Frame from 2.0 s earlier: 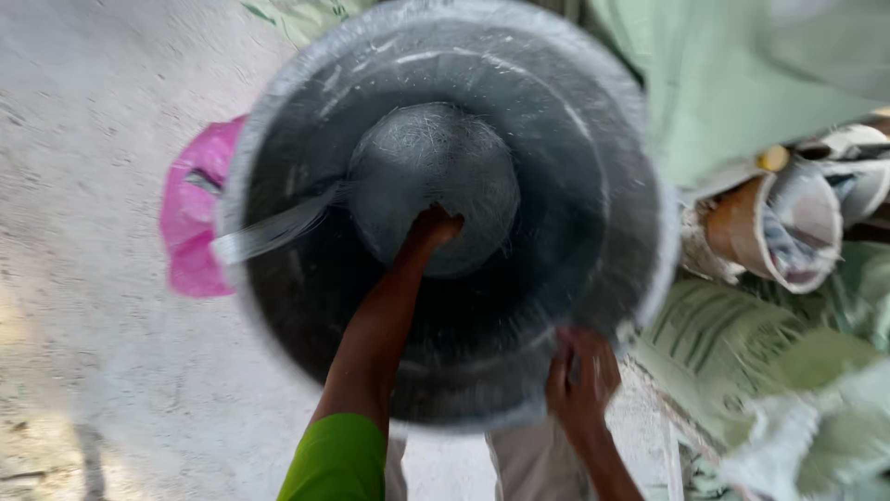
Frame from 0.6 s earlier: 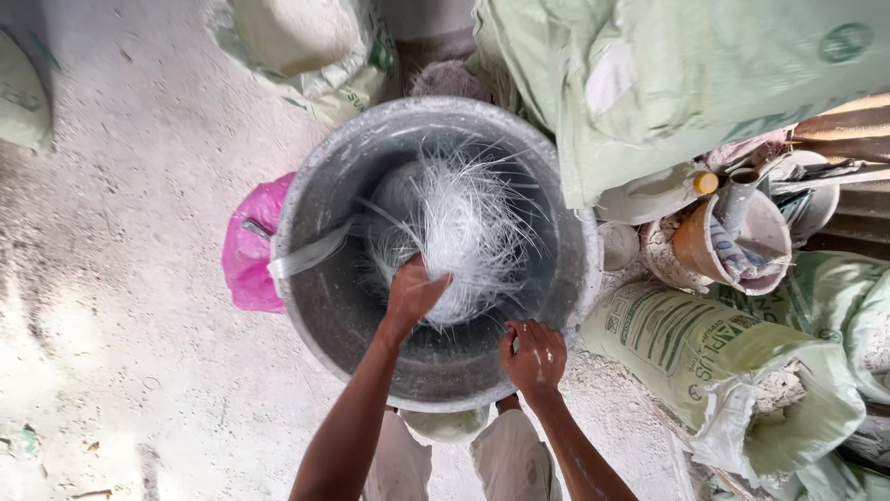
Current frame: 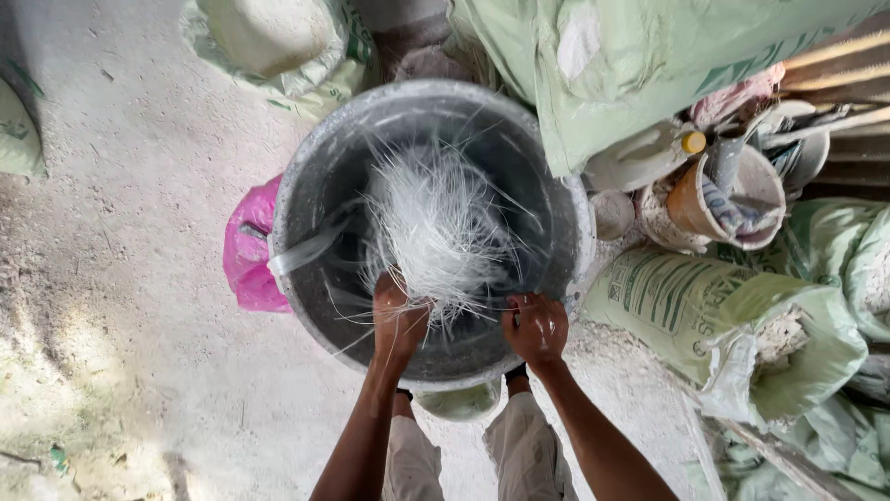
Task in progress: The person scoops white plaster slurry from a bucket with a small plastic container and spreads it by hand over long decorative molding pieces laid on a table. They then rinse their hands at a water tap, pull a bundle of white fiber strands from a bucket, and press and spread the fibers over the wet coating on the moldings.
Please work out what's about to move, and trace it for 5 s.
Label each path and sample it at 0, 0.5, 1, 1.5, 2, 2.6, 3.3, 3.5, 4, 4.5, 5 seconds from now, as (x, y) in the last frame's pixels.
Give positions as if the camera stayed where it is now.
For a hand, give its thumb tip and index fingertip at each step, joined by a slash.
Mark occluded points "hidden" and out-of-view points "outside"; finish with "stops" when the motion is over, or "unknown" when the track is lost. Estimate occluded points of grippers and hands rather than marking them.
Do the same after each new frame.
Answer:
bundle of white fiber strands: (434, 234) (430, 243) (428, 252) (433, 258) (440, 268) (430, 278) (431, 293) (422, 290) (449, 298) (445, 302) (422, 302)
left hand: (430, 288)/(425, 279) (438, 301)/(426, 284) (412, 297)/(404, 287) (410, 292)/(403, 269) (412, 299)/(405, 273) (416, 317)/(408, 281) (421, 326)/(409, 287) (420, 325)/(405, 282) (440, 319)/(420, 264) (449, 296)/(405, 249) (443, 306)/(405, 240)

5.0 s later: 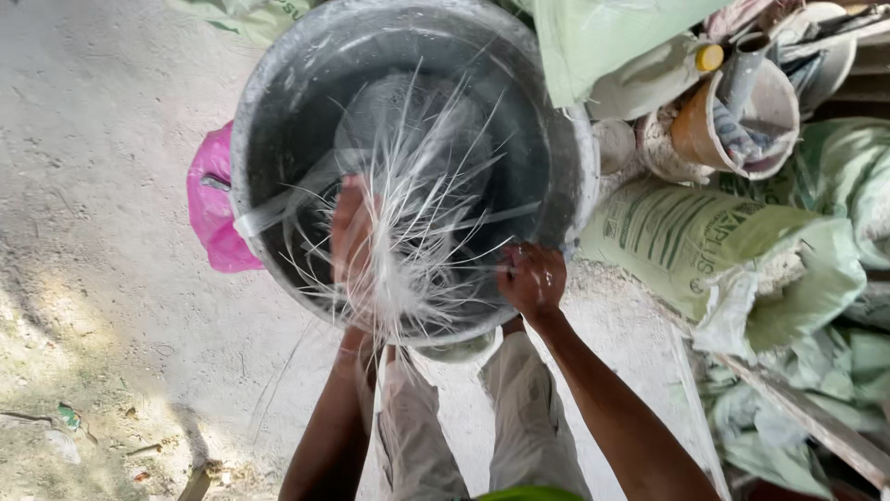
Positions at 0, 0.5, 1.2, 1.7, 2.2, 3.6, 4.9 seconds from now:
bundle of white fiber strands: (403, 257) (403, 254) (413, 154) (409, 156) (453, 162) (611, 239) outside
left hand: (427, 261)/(379, 189) (412, 219)/(361, 171) (433, 158)/(399, 135) (405, 144)/(407, 125) (419, 166)/(435, 141) (646, 449)/(567, 125) (653, 280)/(654, 202)
right hand: (502, 251)/(505, 251) (504, 249)/(504, 248) (524, 282)/(517, 278) (547, 326)/(537, 311) (472, 241)/(466, 214) (550, 206)/(548, 138) outside

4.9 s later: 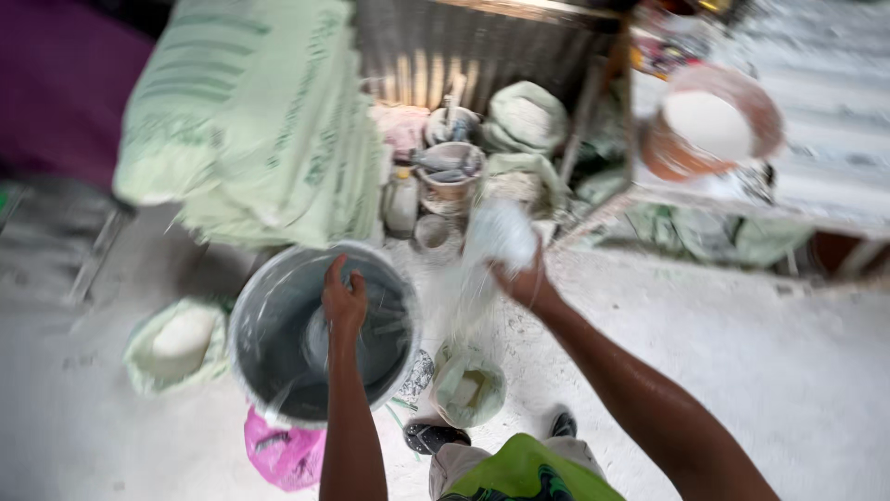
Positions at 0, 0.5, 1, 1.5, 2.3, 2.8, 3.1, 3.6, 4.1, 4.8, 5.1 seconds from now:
bundle of white fiber strands: (496, 242) (735, 350) outside outside outside outside outside outside outside outside outside
left hand: (358, 266)/(343, 251) (737, 402)/(724, 377) (841, 327)/(816, 321) (848, 190)/(834, 194) (870, 178)/(864, 181) (836, 186)/(821, 175) (831, 190)/(827, 192) outside/(876, 198) (875, 190)/(868, 176) outside (848, 213)/(835, 215)
right hand: (483, 256)/(506, 219) (731, 341)/(720, 334) outside outside outside outside outside outside outside outside outside

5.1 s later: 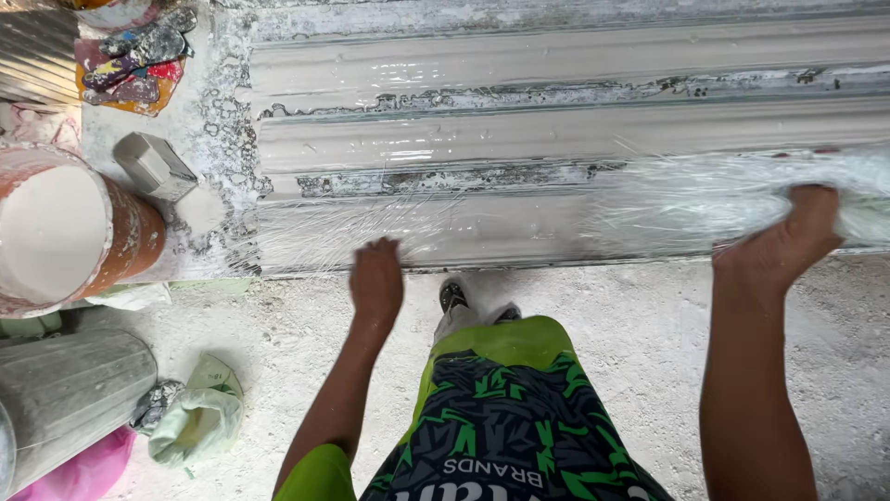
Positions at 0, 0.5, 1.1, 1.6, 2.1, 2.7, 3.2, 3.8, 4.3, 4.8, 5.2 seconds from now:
bundle of white fiber strands: (772, 195) (763, 222) (822, 233) (828, 208) (803, 218) (877, 238) (873, 240) outside outside outside outside
left hand: (393, 246)/(389, 246) (439, 257)/(447, 246) (480, 252)/(479, 250) (566, 262)/(566, 261) (649, 262)/(652, 259) (652, 269)/(655, 265) (692, 282)/(699, 274) (739, 267)/(748, 262) (785, 282)/(784, 265) (806, 254)/(788, 246) (759, 241)/(737, 226)
right hand: (794, 186)/(801, 175) (756, 213)/(757, 208) (835, 230)/(829, 232) (827, 207)/(819, 215) (832, 207)/(819, 211) outside outside/(887, 226) outside outside outside outside

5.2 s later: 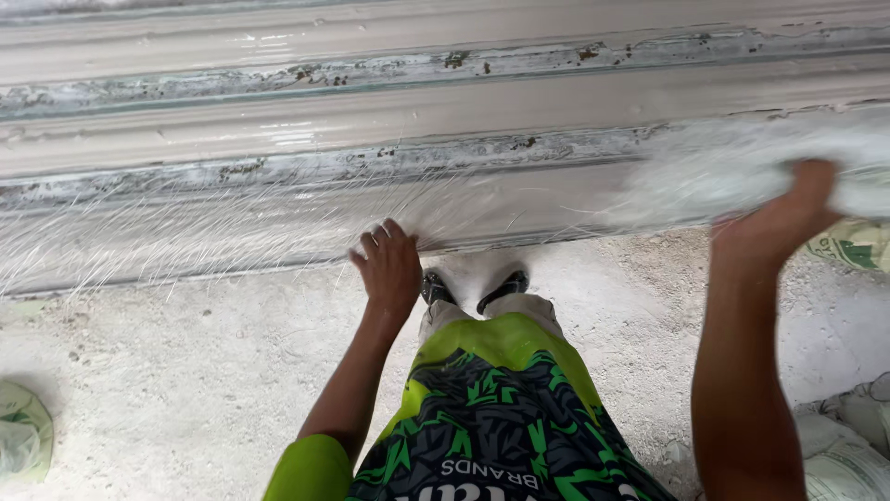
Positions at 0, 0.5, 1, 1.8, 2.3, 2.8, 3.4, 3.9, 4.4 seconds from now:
bundle of white fiber strands: (779, 167) (801, 158) (760, 168) outside outside outside outside outside outside
left hand: (426, 232)/(411, 217) (455, 229)/(443, 232) (561, 223)/(556, 227) (567, 213)/(553, 203) (585, 213)/(571, 210) (591, 212)/(582, 202) (632, 206)/(619, 208) (701, 208)/(697, 200) (765, 206)/(766, 205)
right hand: (792, 175)/(781, 172) (828, 164)/(821, 157) (776, 161)/(776, 159) (887, 141)/(883, 135) outside outside outside outside outside

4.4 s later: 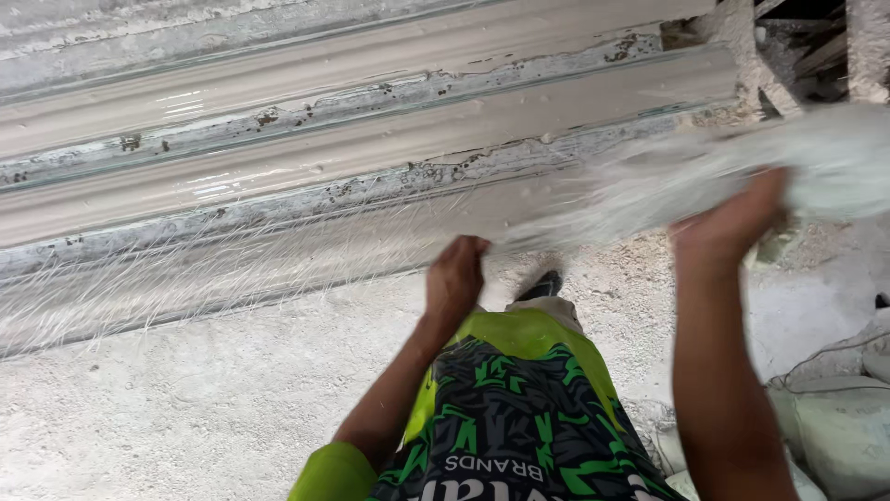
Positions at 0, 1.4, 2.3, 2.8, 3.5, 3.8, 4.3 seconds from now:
bundle of white fiber strands: (737, 174) (875, 110) (862, 131) (821, 164) outside outside outside
left hand: (479, 246)/(482, 244) (560, 213)/(545, 216) (666, 202)/(659, 205) (719, 216)/(710, 211) (767, 190)/(754, 189) (728, 183)/(706, 172) (794, 182)/(772, 188)
right hand: (776, 165)/(761, 151) outside/(860, 89) outside/(865, 106) (855, 144)/(829, 133) outside outside outside

